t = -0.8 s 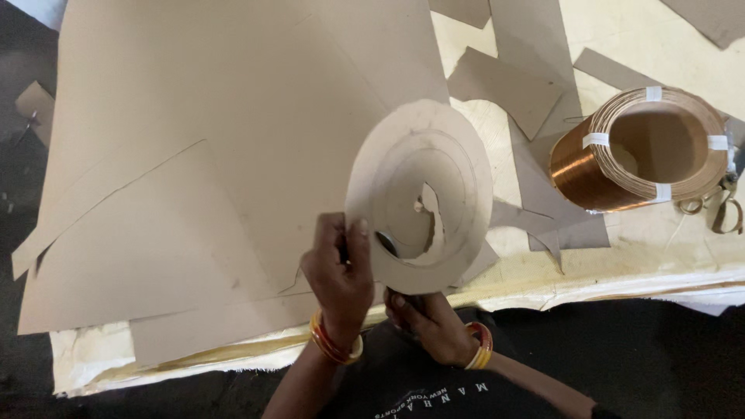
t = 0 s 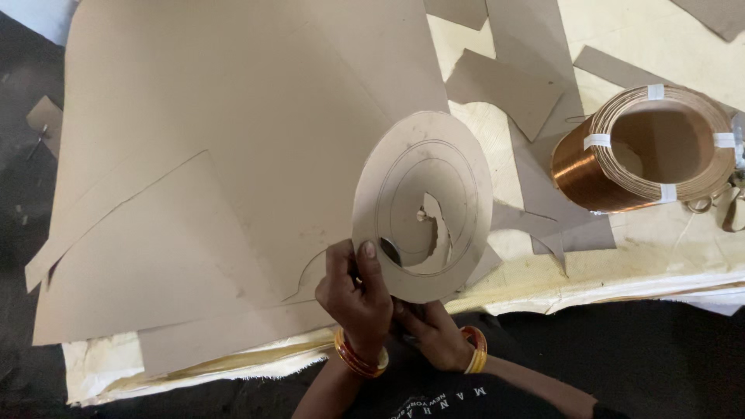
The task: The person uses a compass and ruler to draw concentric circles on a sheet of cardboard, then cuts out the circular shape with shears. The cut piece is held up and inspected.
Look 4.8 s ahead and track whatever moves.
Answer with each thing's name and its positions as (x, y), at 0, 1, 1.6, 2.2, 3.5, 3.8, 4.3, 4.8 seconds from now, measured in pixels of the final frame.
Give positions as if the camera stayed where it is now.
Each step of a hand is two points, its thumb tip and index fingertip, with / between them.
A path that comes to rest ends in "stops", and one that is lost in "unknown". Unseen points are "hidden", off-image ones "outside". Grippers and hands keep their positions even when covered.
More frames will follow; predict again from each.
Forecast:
left hand: (364, 243)/(364, 250) (357, 225)/(357, 231) (361, 236)/(362, 243) (367, 240)/(368, 250) (367, 235)/(365, 242) (367, 241)/(368, 250) (365, 221)/(360, 235) (361, 229)/(361, 239)

